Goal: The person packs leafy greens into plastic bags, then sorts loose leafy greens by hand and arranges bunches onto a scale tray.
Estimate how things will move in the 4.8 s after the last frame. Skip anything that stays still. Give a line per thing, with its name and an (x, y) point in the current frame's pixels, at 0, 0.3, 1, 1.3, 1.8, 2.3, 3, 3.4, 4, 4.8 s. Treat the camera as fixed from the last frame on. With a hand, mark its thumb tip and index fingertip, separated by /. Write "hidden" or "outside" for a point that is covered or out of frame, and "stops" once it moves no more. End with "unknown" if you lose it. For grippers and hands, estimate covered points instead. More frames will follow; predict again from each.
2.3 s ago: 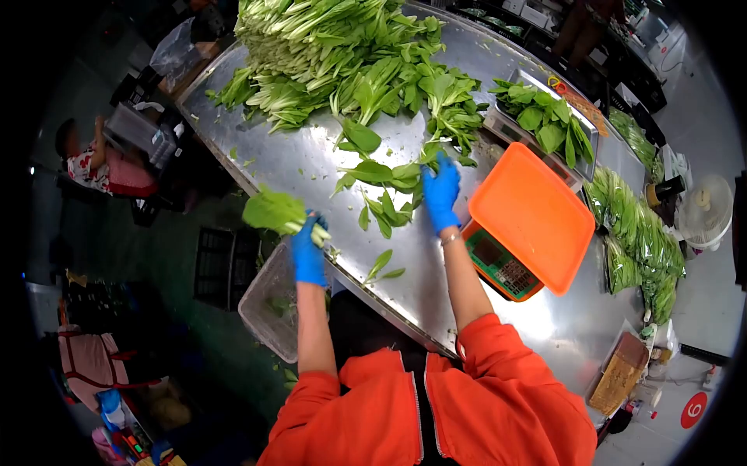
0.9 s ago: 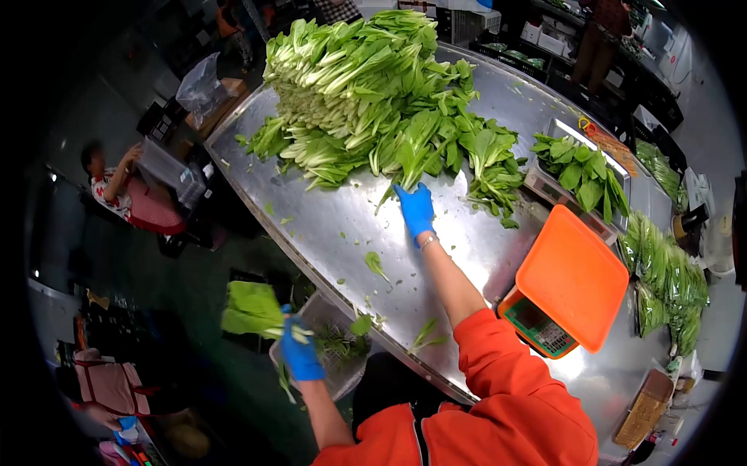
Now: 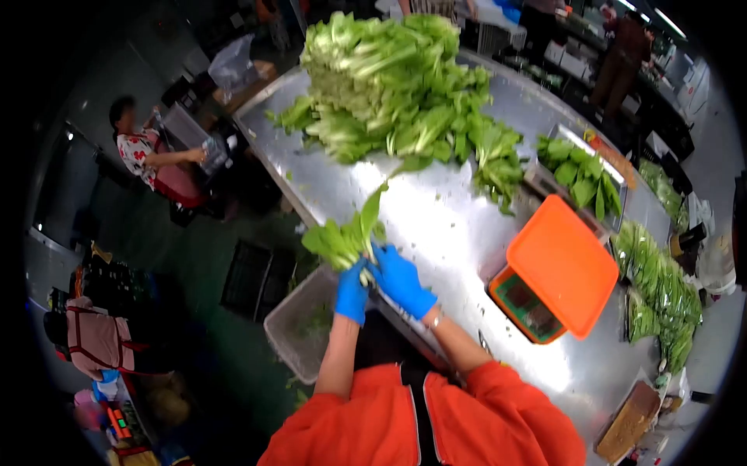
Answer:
large bunch of leafy greens: (342, 243) (345, 248) (287, 263) (320, 239) (331, 228) (360, 247) (329, 243) (295, 252) (310, 251) (320, 240)
left hand: (365, 259)/(366, 254) (371, 260)/(372, 258) (303, 264)/(306, 251) (337, 248)/(343, 242) (359, 240)/(360, 237) (392, 258)/(395, 258) (358, 263)/(360, 256) (322, 259)/(325, 260) (346, 256)/(351, 244) (347, 253)/(350, 247)
right hand: (371, 265)/(373, 246) (379, 261)/(379, 248) (366, 277)/(364, 274) (424, 164)/(437, 164) (409, 188)/(410, 191) (412, 255)/(415, 244) (378, 269)/(376, 261) (407, 249)/(397, 248) (392, 249)/(376, 249) (394, 244)/(391, 247)

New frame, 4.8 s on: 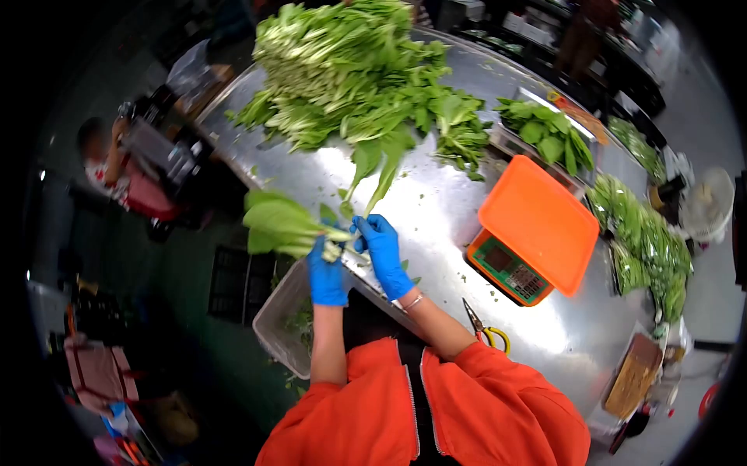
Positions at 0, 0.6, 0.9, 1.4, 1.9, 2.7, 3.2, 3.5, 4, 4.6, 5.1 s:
large bunch of leafy greens: (288, 227) (310, 216) (324, 221) (308, 224) (297, 235) (315, 227) (324, 213) (317, 208) (304, 223) (234, 253) (256, 274)
heap of loose green leaves: (460, 129) (456, 110) (454, 109) (394, 164) (382, 169) stops
left hand: (316, 236)/(319, 230) (342, 234)/(339, 224) (354, 238)/(350, 231) (337, 234)/(339, 226) (324, 244)/(327, 235) (357, 247)/(355, 235) (361, 223)/(362, 220) (350, 223)/(350, 218) (331, 243)/(336, 236) (261, 258)/(265, 242) (280, 280)/(283, 269)
right hand: (360, 220)/(359, 224) (433, 118)/(468, 106) (441, 127)/(467, 114) (433, 186)/(439, 187) (417, 221)/(434, 214) (427, 213)/(427, 206) (377, 230)/(383, 220) (368, 228)/(377, 222) (348, 251)/(347, 241) (306, 284)/(316, 267) (335, 285)/(342, 276)

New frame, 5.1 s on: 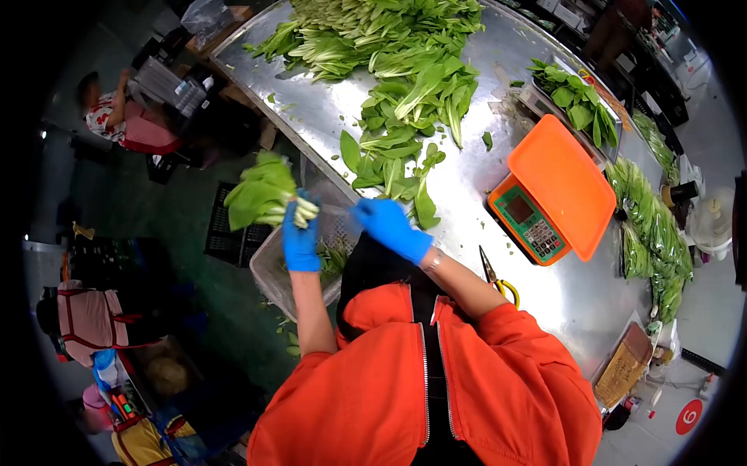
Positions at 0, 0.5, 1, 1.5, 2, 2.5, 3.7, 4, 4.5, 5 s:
large bunch of leafy greens: (266, 196) (281, 195) (308, 177) (255, 187) (291, 150) (284, 173) (323, 160) (294, 168) (223, 184) (266, 166)
left hand: (292, 203)/(296, 192) (304, 205)/(310, 196) (333, 197)/(342, 184) (279, 208)/(285, 189) (328, 154)/(329, 145) (308, 178)/(312, 168) (344, 174)/(350, 169) (314, 185)/(319, 178) (250, 197)/(254, 182) (294, 182)/(298, 171)
right hand: (353, 212)/(361, 204) (430, 162)/(424, 152) (449, 169)/(437, 167) (405, 196)/(438, 163) (398, 155)/(399, 130) (387, 156)/(381, 146) (402, 190)/(432, 161) (361, 180)/(371, 153) (300, 176)/(312, 162) (433, 124)/(446, 112)

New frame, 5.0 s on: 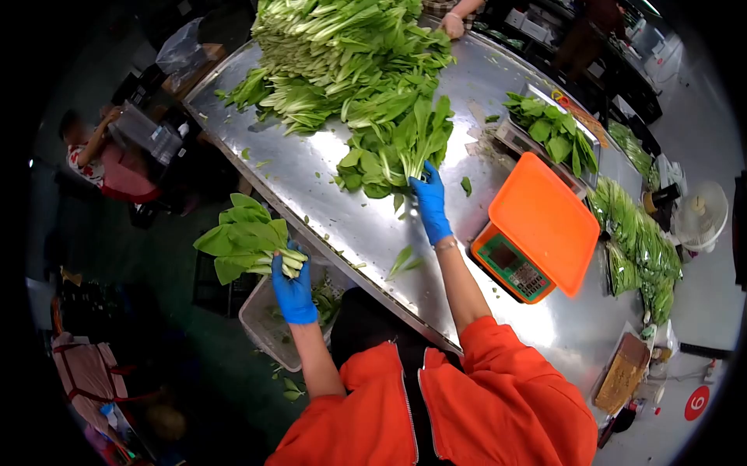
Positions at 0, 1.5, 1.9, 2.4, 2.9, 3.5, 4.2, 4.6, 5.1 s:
large bunch of leafy greens: (247, 241) (317, 234) (312, 243) (303, 235) (265, 283) (239, 291) (236, 317) (245, 297) (288, 257)
broad-leaved bok choy stalk: hidden (359, 210) (367, 218) (370, 208) (340, 213) (315, 226) (289, 278) hidden hidden
left hand: (277, 257)/(280, 243) (347, 246)/(350, 238) (343, 254)/(354, 247) (346, 251)/(347, 243) (277, 304)/(268, 300) (264, 290)/(265, 286) (268, 318)/(268, 317) (273, 300)/(272, 295) (319, 263)/(322, 253)
right hand: (410, 178)/(423, 162) (372, 249)/(379, 235) (346, 263)/(346, 249) (361, 247)/(371, 244) (346, 261)/(350, 254) (333, 274)/(333, 258) (360, 247)/(361, 229) (394, 236)/(390, 235) (356, 263)/(355, 253)

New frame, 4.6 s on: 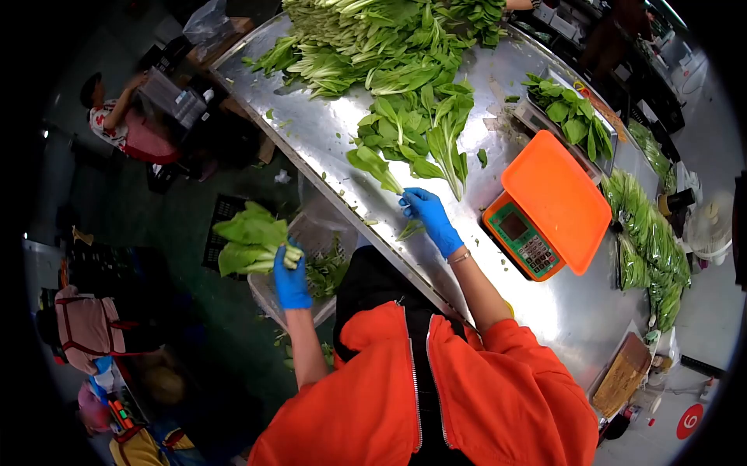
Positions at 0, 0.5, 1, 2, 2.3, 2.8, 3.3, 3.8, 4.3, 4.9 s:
large bunch of leafy greens: (254, 242) (299, 205) (297, 201) (257, 215) (242, 217) (252, 216) (312, 182) (317, 181) (315, 171) (387, 139)
left hand: (281, 248)/(281, 243) (331, 210)/(336, 203) (331, 213)/(332, 206) (283, 223)/(286, 209) (272, 228)/(276, 213) (281, 233)/(284, 218) (341, 212)/(345, 200) (354, 199)/(361, 191) (345, 197)/(352, 188) (413, 183)/(412, 172)
right hand: (408, 193)/(403, 193) (367, 210)/(367, 201) (351, 217)/(354, 212) (409, 200)/(410, 197) (363, 220)/(364, 215) (446, 153)/(458, 148) (444, 172)/(434, 164) (400, 179)/(407, 161) (367, 212)/(368, 187) (433, 194)/(437, 170)

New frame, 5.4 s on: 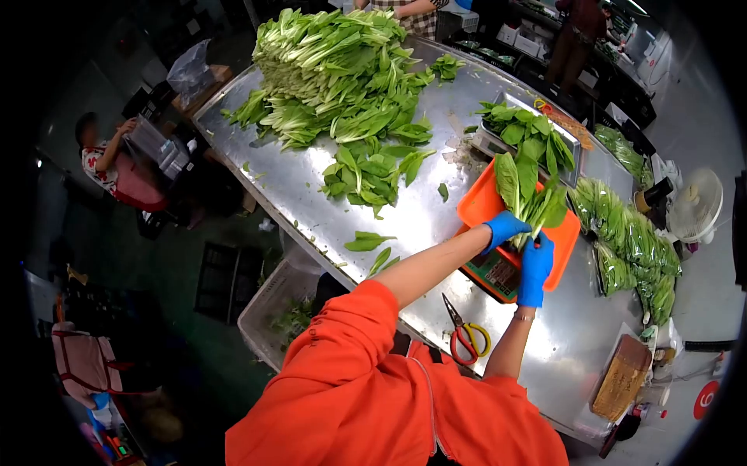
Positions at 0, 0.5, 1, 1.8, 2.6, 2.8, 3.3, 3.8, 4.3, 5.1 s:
small bunch of leafy greens: (354, 172) (354, 172) (352, 167) (321, 203) (316, 212) (319, 214) (326, 218) (333, 211) (320, 214) (320, 224)
heap of loose green leaves: (370, 174) (370, 174) (370, 174) (370, 174) (370, 179) (388, 189) stops
left hand: (531, 227)/(526, 228) (419, 189)/(409, 195) (364, 192)/(355, 190) (331, 222)/(333, 216) (328, 230)/(327, 223) (333, 232)/(331, 226) (352, 244)/(350, 253) (350, 228)/(352, 226) (341, 238)/(343, 236) (331, 250)/(328, 239)
right hand: (530, 239)/(538, 231) (424, 208)/(427, 197) (463, 209)/(474, 188) (380, 256)/(370, 235) (398, 194)/(389, 196) (418, 206)/(420, 209) (378, 203)/(381, 199) (370, 216)/(365, 230) (350, 235)/(350, 240) (341, 244)/(340, 240)

